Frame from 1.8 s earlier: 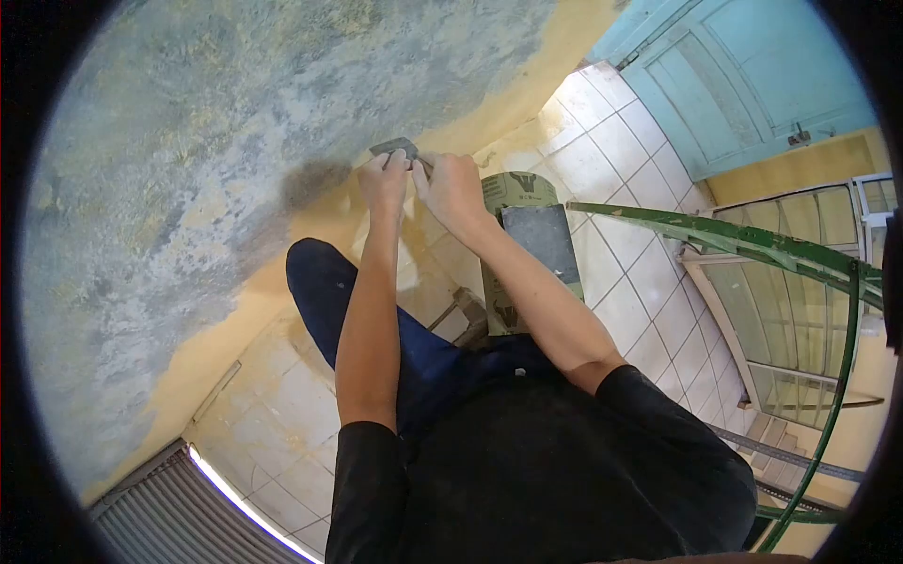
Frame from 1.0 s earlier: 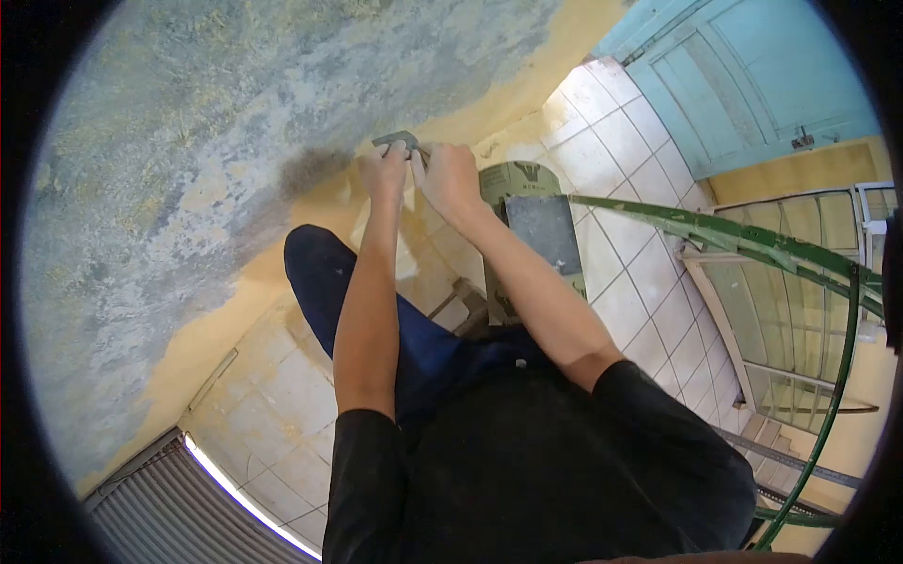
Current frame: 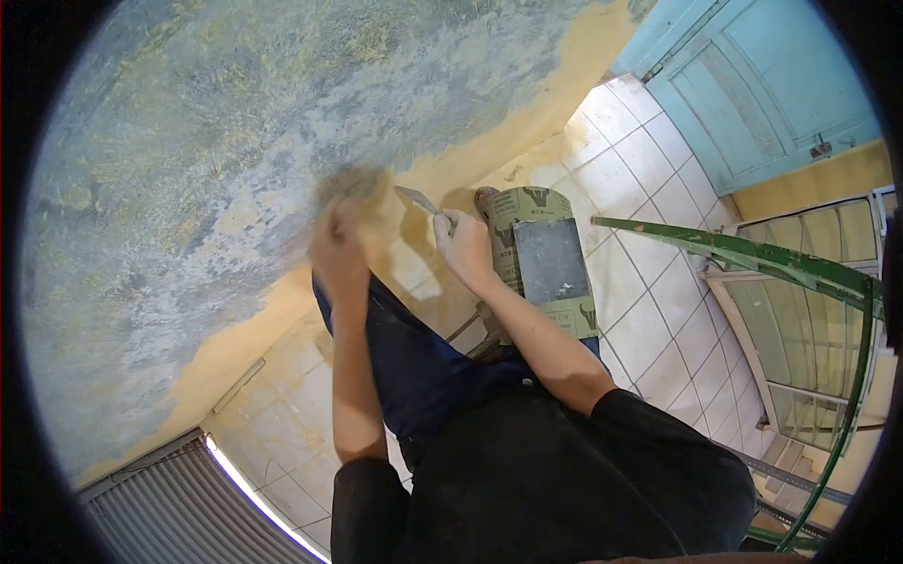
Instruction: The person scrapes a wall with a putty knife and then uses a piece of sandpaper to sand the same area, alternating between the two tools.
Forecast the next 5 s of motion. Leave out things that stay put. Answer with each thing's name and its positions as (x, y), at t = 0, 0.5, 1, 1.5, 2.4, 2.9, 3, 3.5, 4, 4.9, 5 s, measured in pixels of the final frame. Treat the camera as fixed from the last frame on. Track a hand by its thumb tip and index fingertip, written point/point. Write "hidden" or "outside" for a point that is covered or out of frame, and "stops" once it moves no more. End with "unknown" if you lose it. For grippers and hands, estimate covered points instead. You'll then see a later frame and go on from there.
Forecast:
metal putty knife: (426, 204) (424, 217) (426, 225) (400, 236) (425, 174) (416, 177) (415, 172) (417, 173) stops
right hand: (437, 219)/(443, 218) (439, 228)/(442, 231) (439, 233)/(444, 234) (415, 242)/(426, 238) (440, 184)/(444, 180) (425, 185)/(429, 176) stops

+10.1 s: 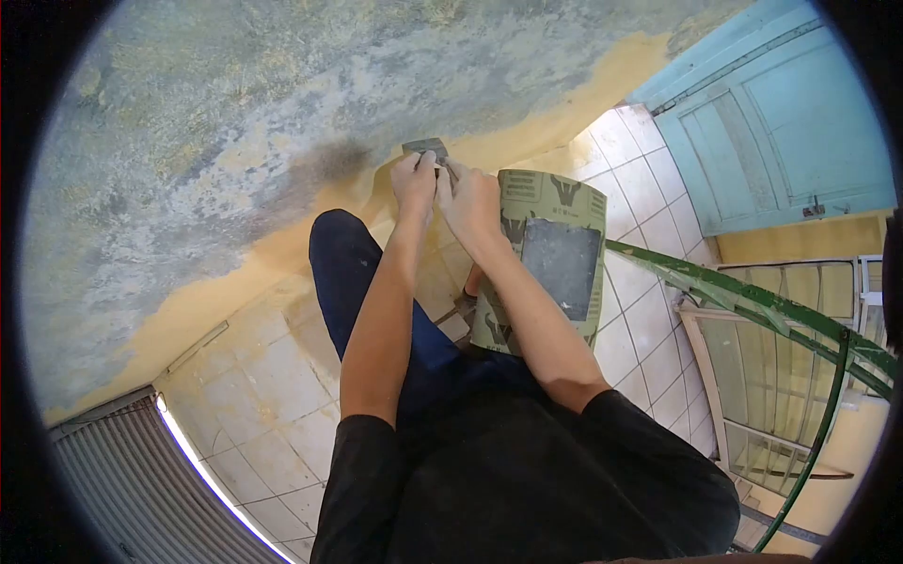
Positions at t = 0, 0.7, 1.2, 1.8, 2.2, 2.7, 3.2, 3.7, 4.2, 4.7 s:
metal putty knife: (439, 151) (437, 160) (435, 160) (435, 153) (435, 158) (431, 163) (429, 157) (425, 156) (419, 167) (443, 172)
left hand: (429, 154)/(431, 169) (427, 158)/(427, 173) (427, 161)/(428, 175) (425, 154)/(427, 167) (426, 154)/(429, 169) (422, 156)/(425, 170) (423, 159)/(426, 171) (421, 159)/(423, 172) (417, 167)/(421, 178) (442, 171)/(445, 182)
right hand: (442, 171)/(444, 165) (444, 170)/(446, 165) (441, 174)/(444, 166) (440, 171)/(442, 176) (442, 175)/(448, 166) (436, 173)/(439, 171) (434, 174)/(437, 168) (425, 174)/(430, 166) (421, 180)/(432, 185) (447, 196)/(461, 190)

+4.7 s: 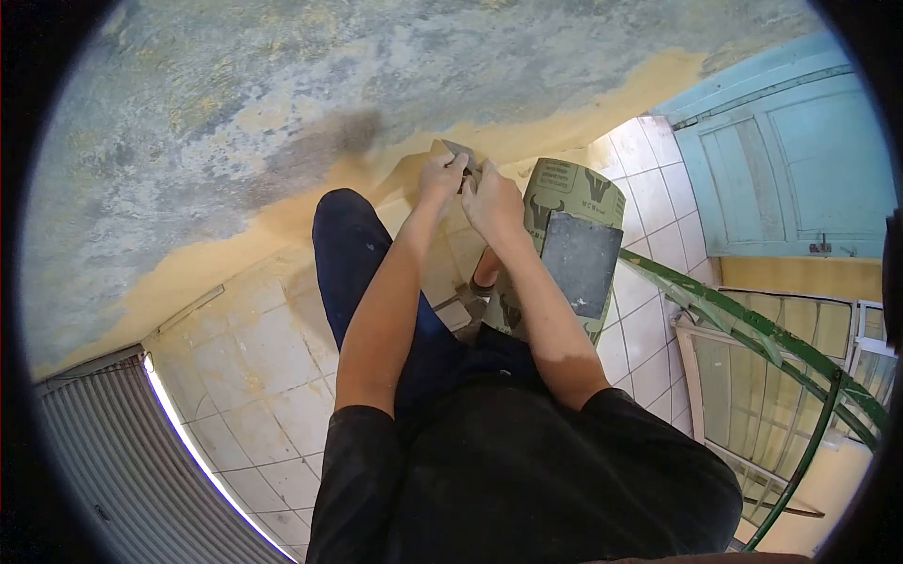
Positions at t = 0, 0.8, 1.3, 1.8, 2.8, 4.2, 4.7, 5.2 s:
left hand: (465, 157)/(466, 168) (468, 151)/(472, 158) (470, 149)/(474, 157) (463, 143)/(472, 149) (465, 148)/(470, 155) stops
right hand: (469, 182)/(483, 179) (472, 168)/(484, 168) (471, 163)/(483, 164) (467, 158)/(479, 162) (472, 162)/(482, 163) stops

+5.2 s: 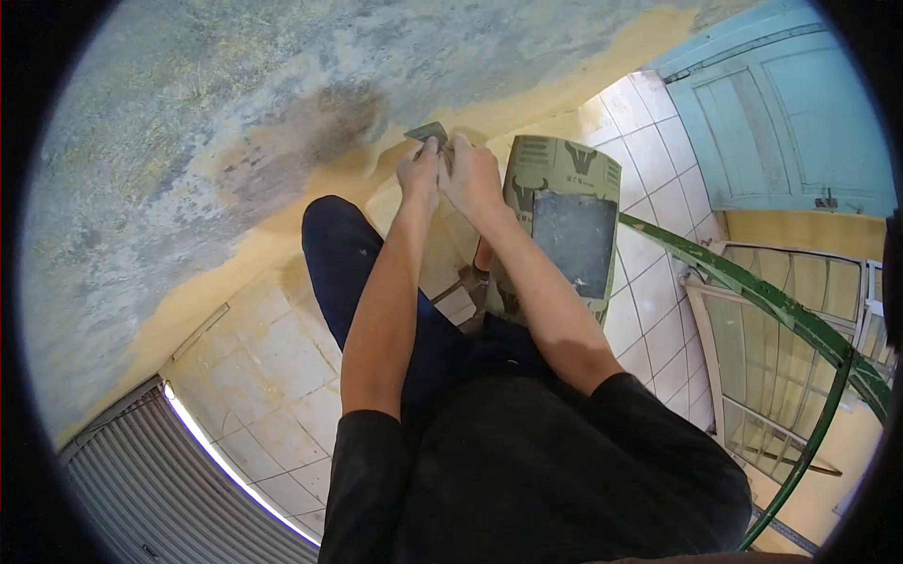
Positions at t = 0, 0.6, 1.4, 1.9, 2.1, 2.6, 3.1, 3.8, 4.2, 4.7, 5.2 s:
left hand: (436, 136)/(444, 144) (435, 136)/(442, 144) (432, 144)/(437, 148) (432, 140)/(438, 148) (431, 138)/(440, 147) (429, 142)/(436, 153) (428, 135)/(435, 146) (427, 141)/(432, 159) stops

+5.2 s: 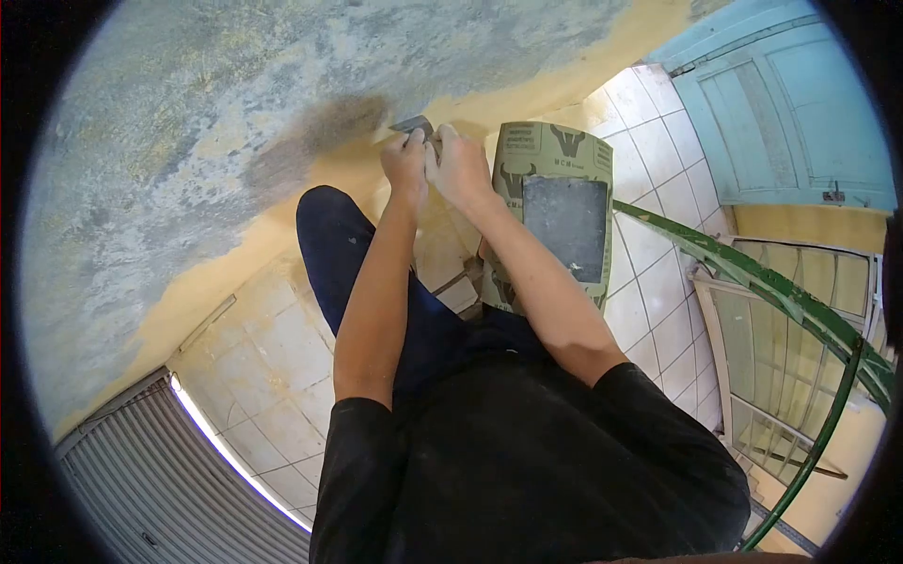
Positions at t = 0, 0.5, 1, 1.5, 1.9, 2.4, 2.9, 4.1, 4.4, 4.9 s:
left hand: (421, 130)/(427, 145) (415, 144)/(417, 150) (412, 130)/(418, 132) (420, 130)/(420, 125) (420, 132)/(423, 129) (430, 139)/(430, 138) (429, 133)/(428, 132) (427, 133)/(423, 138) stops
right hand: (432, 146)/(443, 144) (426, 163)/(445, 162) (428, 160)/(439, 151) (424, 137)/(433, 136) (428, 142)/(436, 140) (437, 147)/(444, 145) stops

